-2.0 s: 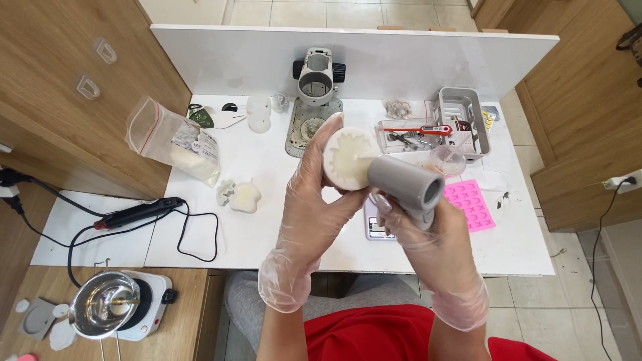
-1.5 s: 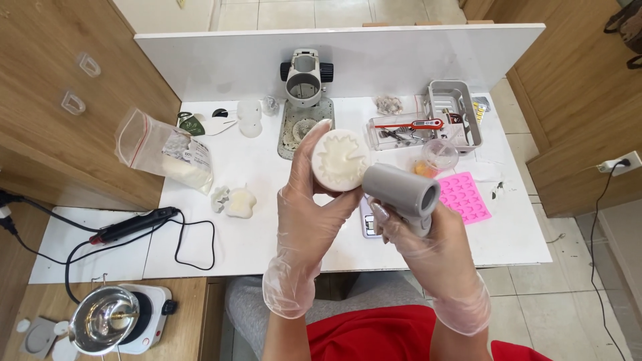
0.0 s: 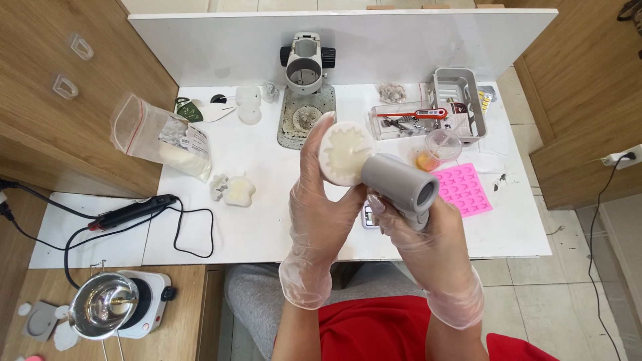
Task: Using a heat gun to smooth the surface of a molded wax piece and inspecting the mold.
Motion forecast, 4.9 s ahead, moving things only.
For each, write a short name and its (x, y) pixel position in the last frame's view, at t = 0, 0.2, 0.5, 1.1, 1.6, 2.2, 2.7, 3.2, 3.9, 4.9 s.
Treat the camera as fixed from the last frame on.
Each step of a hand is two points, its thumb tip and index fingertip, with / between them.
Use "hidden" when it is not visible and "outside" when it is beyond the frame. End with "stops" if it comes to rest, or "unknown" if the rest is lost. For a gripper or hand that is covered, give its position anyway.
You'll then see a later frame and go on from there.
round white silicone mold with wax: (347, 153) (350, 155) (351, 158) (347, 159) (351, 164) (344, 162) (348, 168) (317, 192) (308, 223) (307, 222)
gray handheld mini fan: (403, 188) (406, 187) (407, 187) (416, 183) (437, 185) (427, 210) (434, 211) (399, 193) (333, 228) (338, 224)
left hand: (374, 190)/(330, 120) (376, 191)/(334, 121) (378, 189)/(338, 125) (380, 184)/(331, 124) (383, 189)/(332, 128) (369, 186)/(321, 126) (378, 193)/(327, 132) (345, 210)/(303, 166) (320, 234)/(299, 211) (304, 269)/(286, 252)
right hand: (378, 212)/(385, 194) (377, 210)/(385, 190) (378, 209)/(386, 193) (388, 204)/(396, 183) (398, 204)/(408, 178) (396, 236)/(399, 212) (401, 240)/(408, 216) (375, 220)/(376, 192) (324, 237)/(331, 239) (343, 210)/(326, 225)

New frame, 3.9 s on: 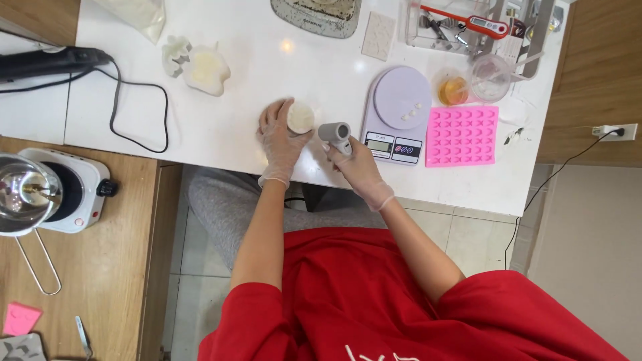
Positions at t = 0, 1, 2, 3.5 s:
gray handheld mini fan: (337, 137) (344, 135) (356, 151) (341, 120)
left hand: (313, 136)/(292, 101) (295, 182)/(276, 157) (350, 153)/(352, 145) (311, 162)/(308, 145)
right hand: (325, 148)/(331, 150) (355, 118)/(328, 131) (370, 132)/(347, 158) (326, 136)/(340, 122)

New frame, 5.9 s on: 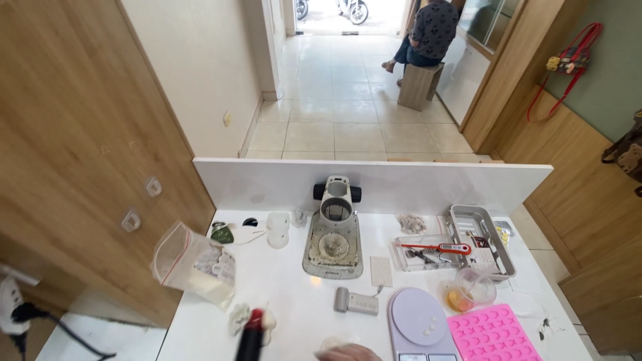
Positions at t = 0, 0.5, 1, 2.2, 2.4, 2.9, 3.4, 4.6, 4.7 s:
black heat gun with red nozzle: hidden outside (334, 350) outside (335, 333) (340, 297) (351, 313) (352, 349) (352, 349)
right hand: outside outside/(312, 347) outside/(334, 344) outside (330, 356)/(324, 305) (327, 331)/(334, 311) (335, 336)/(341, 326) outside/(335, 343) outside/(335, 344)

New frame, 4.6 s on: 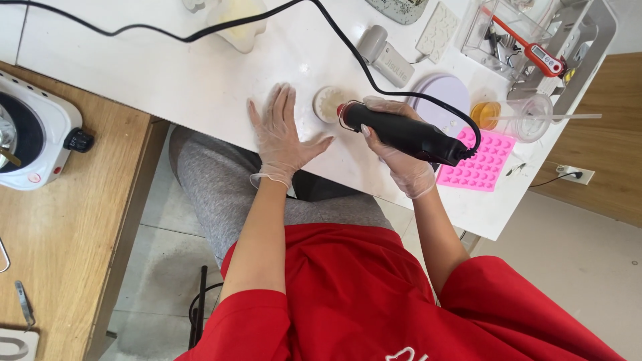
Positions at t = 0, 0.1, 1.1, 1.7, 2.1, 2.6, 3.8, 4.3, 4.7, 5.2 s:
black heat gun with red nozzle: (401, 131) (401, 132) (401, 130) (403, 129) (412, 128) (411, 123) (409, 125) (413, 120) (413, 121) (415, 107)
left hand: (330, 139)/(293, 89) (319, 137)/(292, 90) (274, 116)/(262, 90) (273, 117)/(264, 91) (274, 117)/(263, 91) (274, 117)/(265, 91) (274, 118)/(264, 91) (274, 116)/(264, 90) (276, 117)/(265, 89) (419, 161)/(408, 69)
right hand: (359, 127)/(373, 108) (358, 128)/(373, 109) (357, 129)/(371, 108) (356, 129)/(370, 107) (371, 127)/(384, 107) (369, 120)/(385, 101) (367, 126)/(381, 106) (366, 120)/(382, 100) (367, 120)/(383, 100) (366, 110)/(383, 97)

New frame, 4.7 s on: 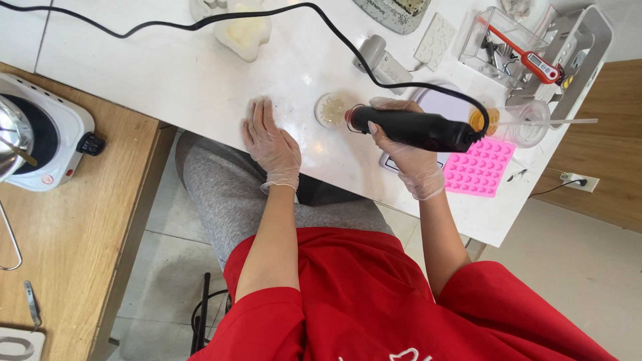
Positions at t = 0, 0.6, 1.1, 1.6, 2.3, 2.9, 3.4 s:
black heat gun with red nozzle: (410, 128) (412, 115) (413, 103) (421, 117) (320, 131) (77, 25) (69, 3)
left hand: (277, 124)/(268, 97) (416, 167)/(404, 80) (449, 121)/(445, 69) (438, 181)/(408, 125) (241, 211)/(278, 159) (149, 57)/(139, 69) (132, 35)/(115, 44)
right hand: (365, 127)/(381, 108) (365, 118)/(381, 105) (419, 111)/(393, 89) (379, 126)/(392, 100) (309, 132)/(294, 135) (405, 90)/(425, 57) (426, 140)/(430, 121)

